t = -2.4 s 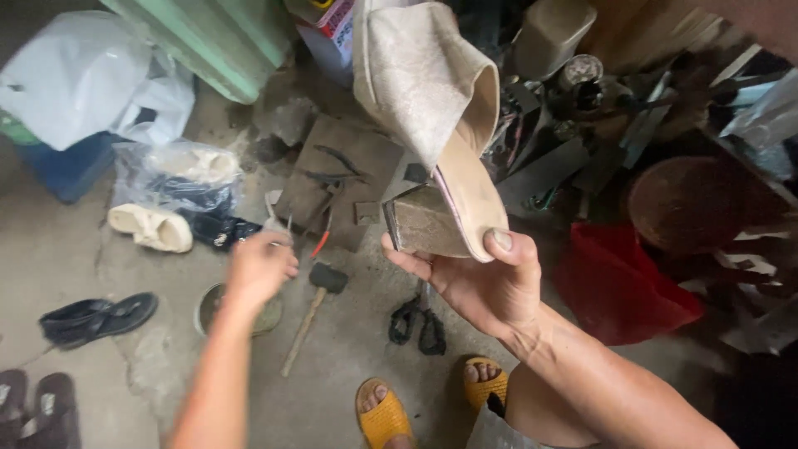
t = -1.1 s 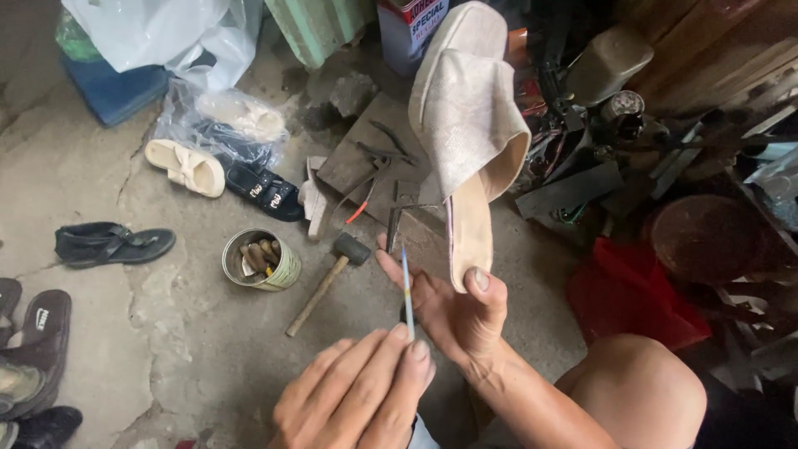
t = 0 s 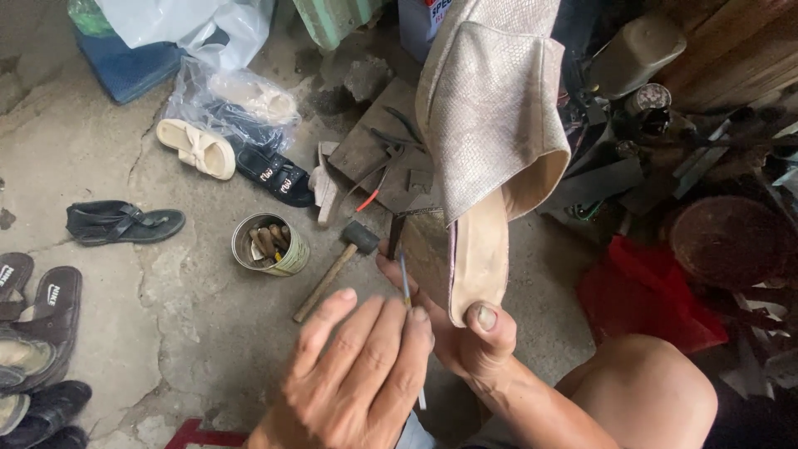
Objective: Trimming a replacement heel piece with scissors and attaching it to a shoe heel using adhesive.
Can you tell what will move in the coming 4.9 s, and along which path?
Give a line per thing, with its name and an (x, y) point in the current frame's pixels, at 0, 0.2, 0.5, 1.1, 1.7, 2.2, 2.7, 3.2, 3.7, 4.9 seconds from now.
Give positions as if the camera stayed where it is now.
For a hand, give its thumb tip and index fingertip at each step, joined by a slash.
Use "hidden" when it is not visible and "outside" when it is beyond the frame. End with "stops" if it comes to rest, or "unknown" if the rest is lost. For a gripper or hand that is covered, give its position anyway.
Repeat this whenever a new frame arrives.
beige block-heeled mule sandal: (484, 150) (486, 150) (491, 146) (485, 133) (485, 137) (491, 128) (482, 128) (484, 138) (444, 148) (398, 261)
thin blue-tipped pen refill: (408, 297) (407, 272) (410, 262) (411, 244) (410, 253) (408, 285) (415, 220) (397, 201) (389, 192) (389, 192)
small dark rubber heel piece: (395, 234) (395, 235) (398, 231) (400, 220) (398, 217) (406, 208) (409, 204) (439, 194) hidden (509, 286)
left hand: (414, 360)/(424, 317) (412, 350)/(423, 304) (419, 335)/(425, 298) (419, 309)/(424, 267) (421, 318)/(423, 277) (414, 331)/(423, 305) (416, 273)/(426, 237) (373, 251)/(373, 232) (402, 195)/(406, 193) (377, 292)/(366, 265)
right hand: (473, 314)/(428, 219) (478, 317)/(416, 227) (485, 304)/(435, 219) (484, 273)/(434, 201) (476, 281)/(421, 211) (483, 258)/(434, 192) (481, 247)/(437, 184) (488, 200)/(462, 186) (426, 224)/(445, 203) (522, 292)/(526, 291)

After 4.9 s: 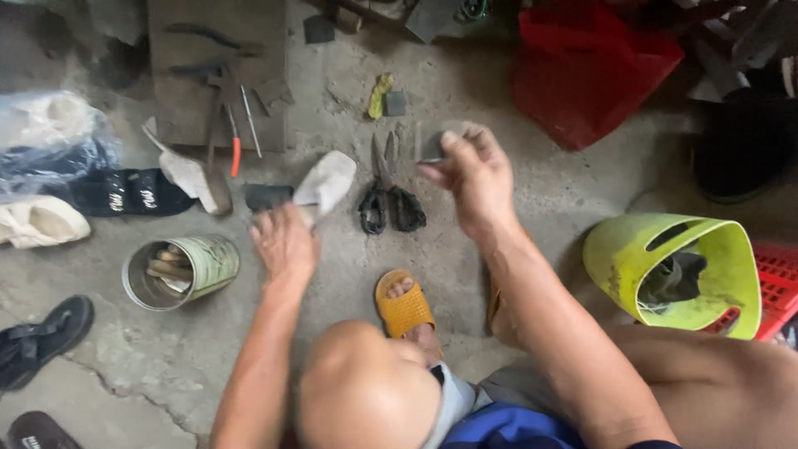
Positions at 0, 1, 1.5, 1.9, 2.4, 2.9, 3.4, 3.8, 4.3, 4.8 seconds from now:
beige block-heeled mule sandal: (319, 191) (306, 201) stops
small dark rubber heel piece: (431, 142) (397, 130) (373, 146) (364, 162) (358, 184) (359, 186) (363, 192) (361, 190) (359, 191) (364, 200)
large scissors with black wrapped handles: (388, 190) (367, 213) (313, 228) (344, 238) (347, 237) (347, 238) (348, 242) stops
left hand: (323, 233)/(295, 215) (383, 238)/(369, 232) (332, 265)/(316, 233) (352, 274)/(332, 232) (355, 285)/(327, 240) (353, 285)/(332, 243) (356, 286)/(334, 242) (357, 283)/(337, 245) (357, 274)/(344, 245) (366, 278)/(345, 246)
right hand: (447, 139)/(453, 134) (409, 135)/(416, 131) (378, 148)/(386, 142) (367, 163)/(376, 156) (353, 182)/(361, 169) (351, 187)/(357, 173) (352, 202)/(358, 187) (348, 201)/(353, 188) (347, 201)/(350, 189) (349, 215)/(350, 202)

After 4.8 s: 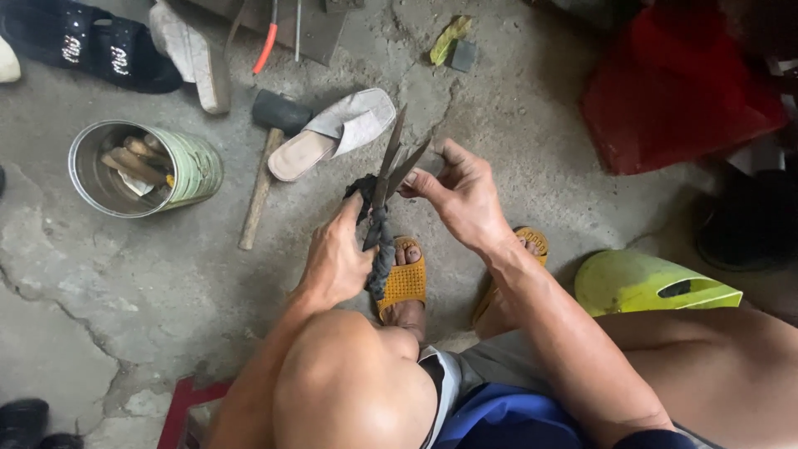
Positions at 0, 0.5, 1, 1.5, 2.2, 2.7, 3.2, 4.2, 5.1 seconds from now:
small dark rubber heel piece: (424, 162) (423, 157) (418, 161) (452, 157) (437, 156) (434, 161) (431, 165) (432, 157) (448, 150)
large scissors with black wrapped handles: (379, 203) (380, 198) (381, 195) (407, 186) (397, 186) (398, 192) (400, 192) (403, 183) (405, 178)
left hand: (381, 245)/(366, 202) (371, 239)/(362, 195) (378, 236)/(368, 206) (406, 247)/(396, 194) (393, 228)/(388, 200) (395, 231)/(388, 197) (396, 230)/(385, 190) (399, 227)/(393, 200) (396, 243)/(388, 159)
right hand: (402, 175)/(406, 159) (400, 167)/(405, 153) (402, 161)/(405, 153) (440, 149)/(440, 157) (426, 158)/(427, 162) (425, 169)/(428, 174) (423, 167)/(424, 170) (422, 166)/(423, 169) (443, 153)/(431, 138)

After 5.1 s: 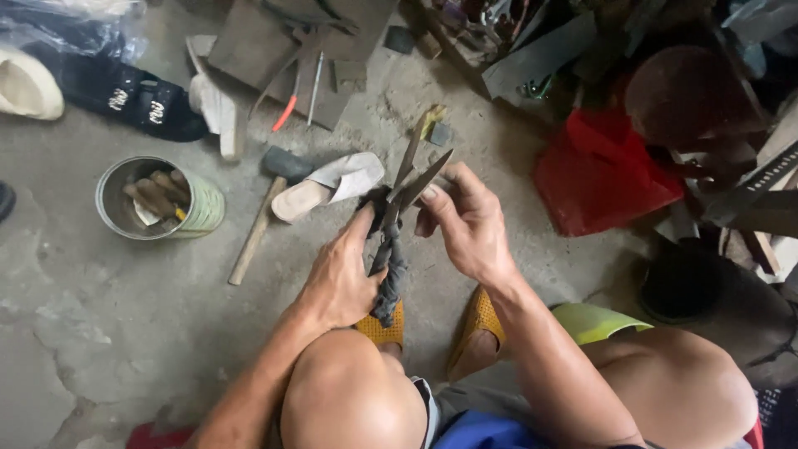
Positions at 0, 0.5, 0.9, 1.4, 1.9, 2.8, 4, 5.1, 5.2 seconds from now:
small dark rubber heel piece: (426, 188) (418, 173) (414, 189) (414, 182) (419, 184) (413, 195) (424, 232) (480, 223) (471, 219)
large scissors with black wrapped handles: (391, 215) (384, 207) (382, 214) (386, 213) (388, 211) (385, 213) (407, 240) (448, 178) (448, 178)
left hand: (380, 268)/(378, 199) (381, 254)/(378, 222) (378, 248)/(374, 202) (378, 250)/(378, 207) (384, 253)/(384, 224) (390, 259)/(383, 235) (406, 283)/(400, 263) (408, 214)/(412, 193) (358, 207)/(351, 184)
right hand: (423, 189)/(414, 179) (413, 178)/(409, 173) (408, 185)/(403, 191) (411, 181)/(409, 188) (412, 185)/(407, 186) (406, 197)/(403, 195) (418, 232)/(422, 234) (486, 215)/(485, 214) (480, 210)/(481, 206)

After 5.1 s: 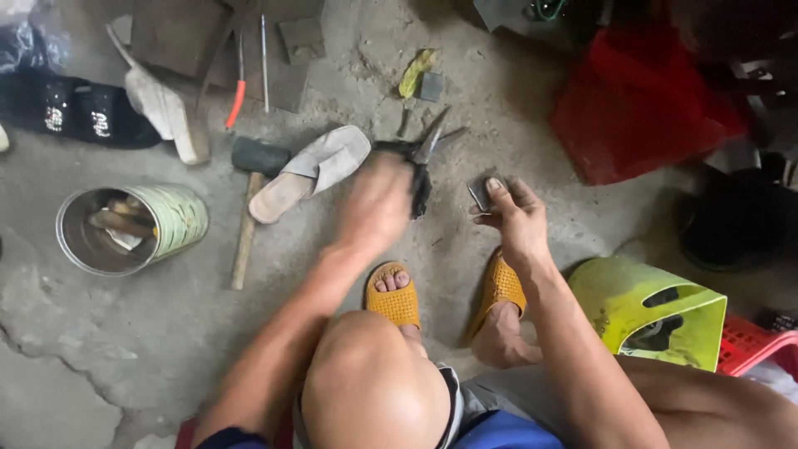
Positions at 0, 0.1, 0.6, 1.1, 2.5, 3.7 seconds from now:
beige block-heeled mule sandal: (309, 173) (309, 173) (314, 178) (199, 126) (164, 399) (220, 292)
small dark rubber heel piece: (484, 193) (471, 194) (372, 99) (338, 230) outside (344, 433)
left hand: (400, 194)/(400, 170) (343, 195)/(330, 169) (299, 213)/(274, 209) (181, 306)/(125, 192) outside outside/(158, 271)
right hand: (489, 184)/(489, 181) (480, 184)/(483, 176) (373, 99)/(371, 90) (359, 238)/(328, 201) outside outside/(359, 380)

